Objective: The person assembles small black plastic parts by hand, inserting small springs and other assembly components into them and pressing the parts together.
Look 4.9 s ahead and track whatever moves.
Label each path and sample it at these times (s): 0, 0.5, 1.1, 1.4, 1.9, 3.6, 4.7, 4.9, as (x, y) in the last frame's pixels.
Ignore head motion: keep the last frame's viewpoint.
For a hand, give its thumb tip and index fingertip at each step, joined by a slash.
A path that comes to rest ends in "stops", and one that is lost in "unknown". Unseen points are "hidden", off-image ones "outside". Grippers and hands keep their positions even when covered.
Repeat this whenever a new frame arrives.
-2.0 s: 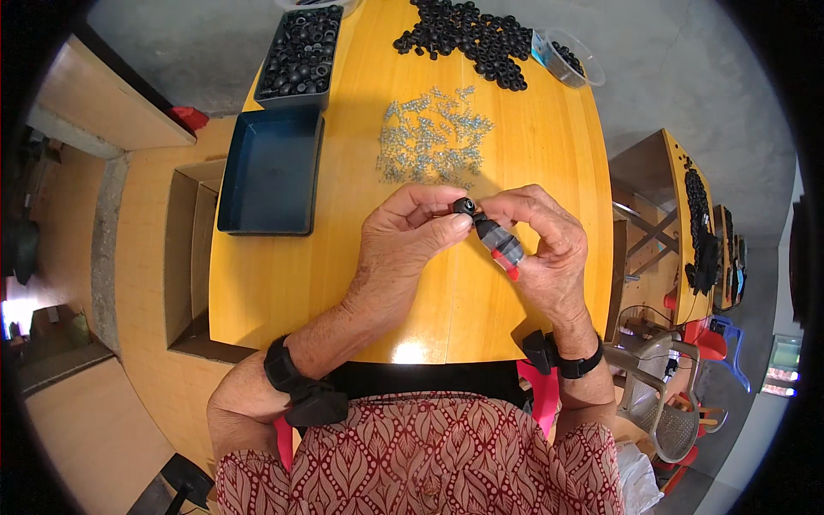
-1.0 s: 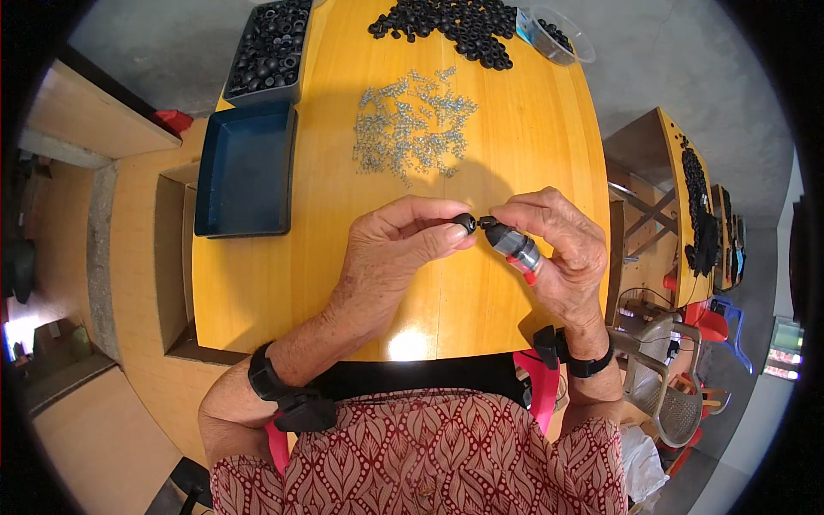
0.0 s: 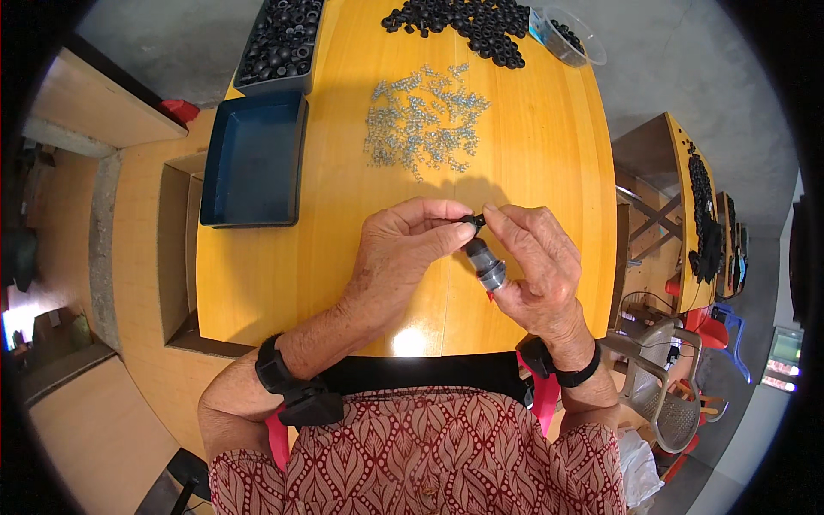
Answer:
round black plastic cap: hidden hidden hidden hidden outside (296, 48) (357, 135) (352, 125)
left hand: (465, 232)/(466, 214) (461, 226)/(466, 211) (466, 229)/(471, 214) (467, 227)/(474, 219) (454, 238)/(451, 233) (320, 143)/(336, 123) (353, 166)/(371, 149) (352, 157)/(371, 140)
right hand: (489, 249)/(493, 211) (479, 249)/(485, 211) (474, 251)/(488, 206) (481, 248)/(495, 213) (512, 240)/(517, 227) (354, 92)/(330, 67) (349, 32)/(348, 24) (360, 30)/(363, 23)

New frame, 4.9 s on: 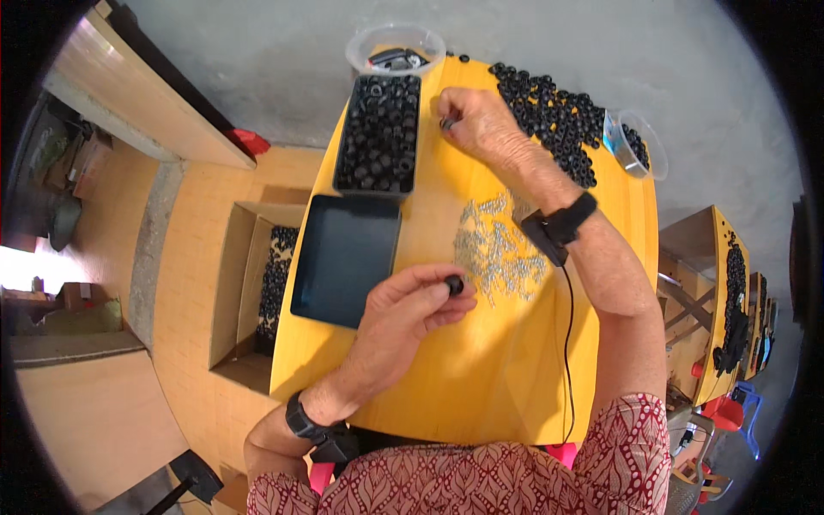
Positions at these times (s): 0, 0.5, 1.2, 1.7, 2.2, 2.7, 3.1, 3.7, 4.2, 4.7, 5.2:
round black plastic cap: (453, 285) (520, 342) (536, 368) (521, 356) (508, 336) (505, 330) (483, 306) (514, 347) (528, 349) (525, 355) (524, 356)
small black plastic insert: (468, 126) (468, 126) (468, 126) (468, 126) (468, 126) (488, 179) (506, 236) (530, 342) (531, 349) (532, 355) (531, 358)
left hand: (440, 288)/(456, 270) (500, 330)/(514, 307) (521, 358)/(529, 336) (509, 346)/(517, 329) (497, 331)/(506, 317) (493, 329)/(504, 317) (474, 303)/(482, 290) (500, 327)/(505, 309) (515, 332)/(518, 313) (518, 345)/(516, 321) (517, 347)/(515, 325)
right hand: (447, 127)/(450, 119) (544, 338)/(551, 321) (539, 371)/(548, 357) (533, 377)/(536, 357) (588, 187)/(583, 174) (480, 128)/(468, 117) (500, 213)/(495, 198) (526, 344)/(531, 330) (531, 351)/(537, 339) (533, 364)/(538, 346) (534, 364)/(542, 348)

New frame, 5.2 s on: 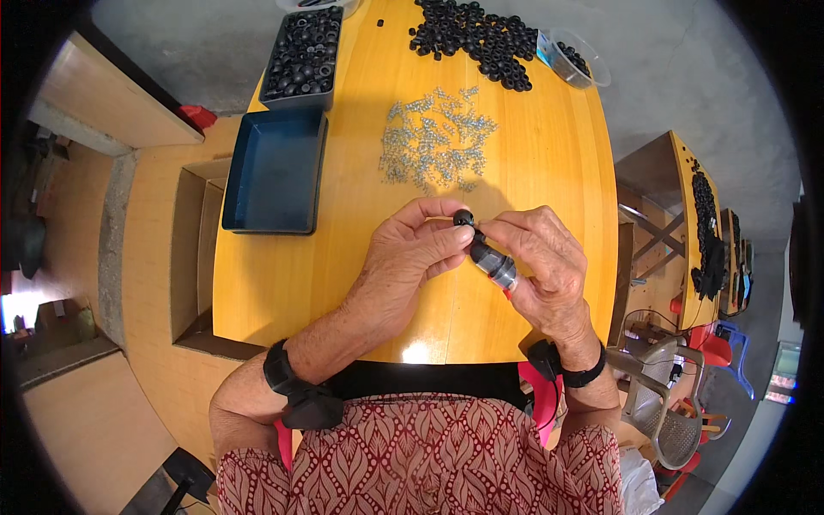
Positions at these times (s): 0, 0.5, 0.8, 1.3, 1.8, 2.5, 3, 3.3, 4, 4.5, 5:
round black plastic cap: (463, 219) (469, 227) (473, 230) (474, 233) (471, 229) (462, 225) (467, 224) (473, 230) stops
small black plastic insert: (479, 236) (482, 245) (493, 235) (491, 235) (485, 240) (478, 234) (488, 225) (485, 226) (493, 225) (485, 228) (477, 233)
left hand: (463, 231)/(459, 212) (463, 237)/(465, 220) (463, 238)/(470, 221) (467, 238)/(473, 223) (466, 237)/(469, 221) (463, 242)/(458, 217) (460, 231)/(467, 219) (464, 235)/(472, 222) (468, 242)/(476, 226) stops
right hand: (488, 254)/(492, 228) (490, 263)/(493, 238) (502, 257)/(506, 233) (504, 255)/(506, 232) (502, 262)/(501, 237) (487, 257)/(488, 230) (498, 246)/(502, 219) (497, 248)/(501, 221) (504, 249)/(507, 221) (502, 251)/(503, 221) (498, 259)/(494, 225)

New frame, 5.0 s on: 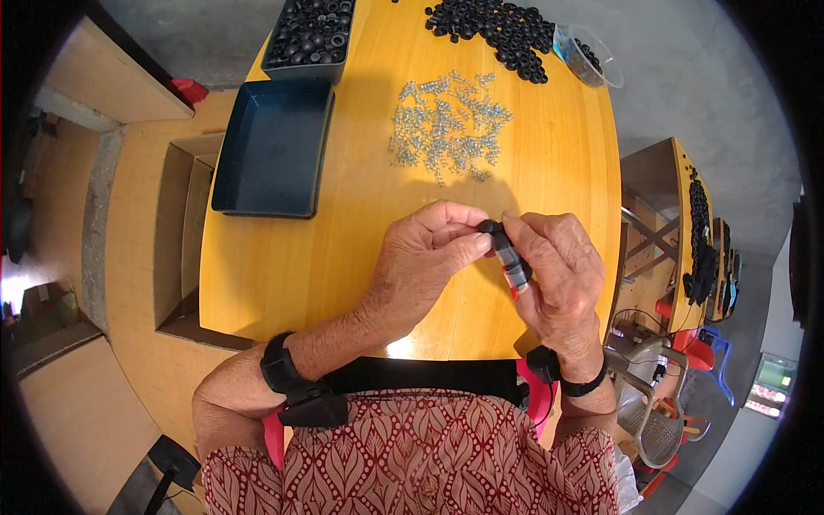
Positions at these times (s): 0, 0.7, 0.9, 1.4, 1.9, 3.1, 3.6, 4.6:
round black plastic cap: (487, 228) (488, 235) (491, 240) (495, 244) (491, 246) (496, 243) hidden hidden
small black plastic insert: (497, 228) (496, 234) (503, 241) (508, 246) (500, 245) (505, 235) hidden hidden
left hand: (482, 240)/(486, 223) (488, 247)/(490, 234) (490, 252)/(493, 237) (493, 257)/(498, 242) (487, 259)/(489, 247) (481, 241)/(482, 230) (477, 250)/(472, 245) (413, 183)/(427, 181)
right hand: (512, 255)/(513, 220) (511, 269)/(512, 228) (522, 269)/(519, 232) (520, 271)/(522, 241) (505, 281)/(512, 242) (499, 261)/(512, 228) (510, 259)/(520, 252) outside

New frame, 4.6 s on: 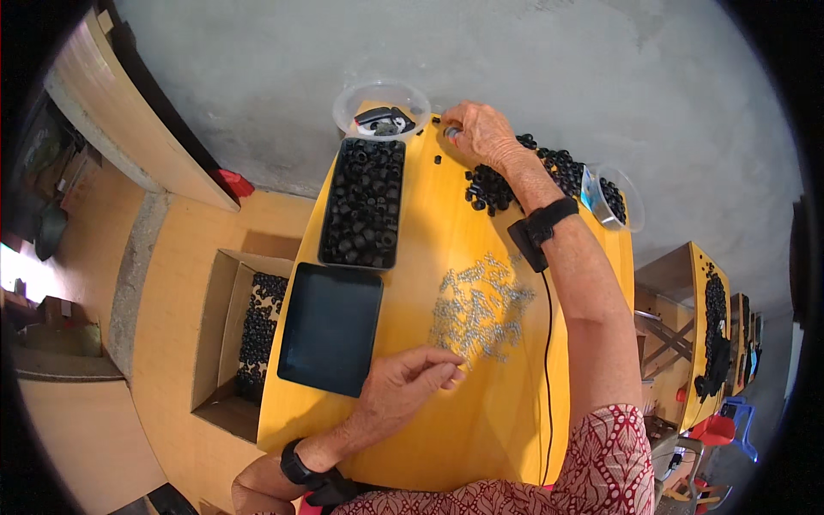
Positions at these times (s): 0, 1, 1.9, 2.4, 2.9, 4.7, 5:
round black plastic cap: hidden hidden hidden (491, 378) (493, 387) (495, 402) (498, 402)
left hand: (446, 368)/(458, 362) (449, 370)/(460, 366) (457, 362)/(461, 340) (480, 381)/(488, 364) (487, 394)/(490, 375) (486, 412)/(494, 393) (489, 412)/(493, 393)
right hand: (451, 134)/(448, 122) (466, 121)/(465, 115) (482, 377)/(479, 364) (507, 397)/(511, 387) (508, 404)/(510, 393) (507, 418)/(511, 403) (510, 423)/(512, 407)

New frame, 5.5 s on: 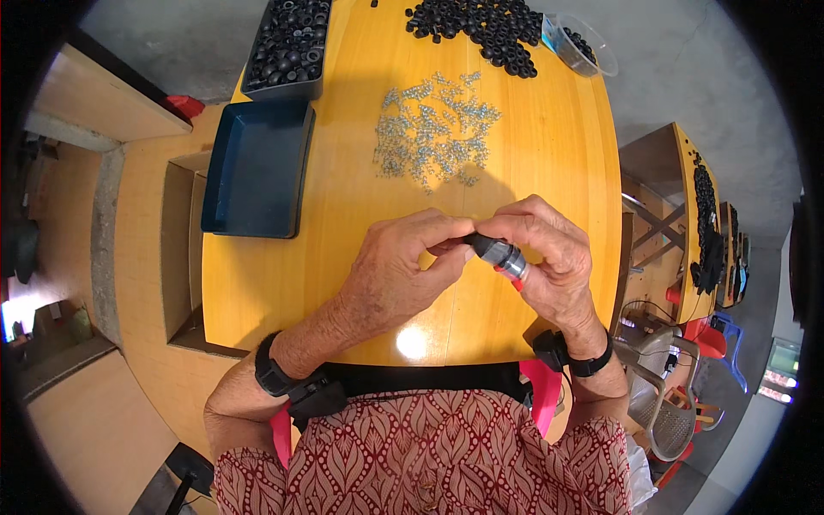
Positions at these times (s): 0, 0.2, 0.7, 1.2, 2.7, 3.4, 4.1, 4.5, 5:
round black plastic cap: (470, 238) (472, 230) (444, 205) (438, 206) (489, 224) (498, 247) (489, 249) (491, 250) (488, 243)
small black plastic insert: (373, 4) (373, 4) (373, 4) hidden (516, 239) (523, 249) (503, 250) (501, 248) (499, 245)
left hand: (461, 251)/(464, 227) (463, 243)/(465, 220) (438, 215)/(445, 193) (430, 220)/(436, 199) (488, 243)/(491, 216) (492, 257)/(500, 235) (486, 261)/(494, 242) (485, 255)/(492, 242) (485, 250)/(490, 242)
right hand: (487, 254)/(486, 227) (498, 257)/(491, 227) (476, 133)/(462, 103) (380, 19)/(378, 10) (511, 257)/(515, 235) (521, 267)/(528, 243) (513, 270)/(511, 240) (503, 268)/(509, 235) (489, 268)/(502, 225)

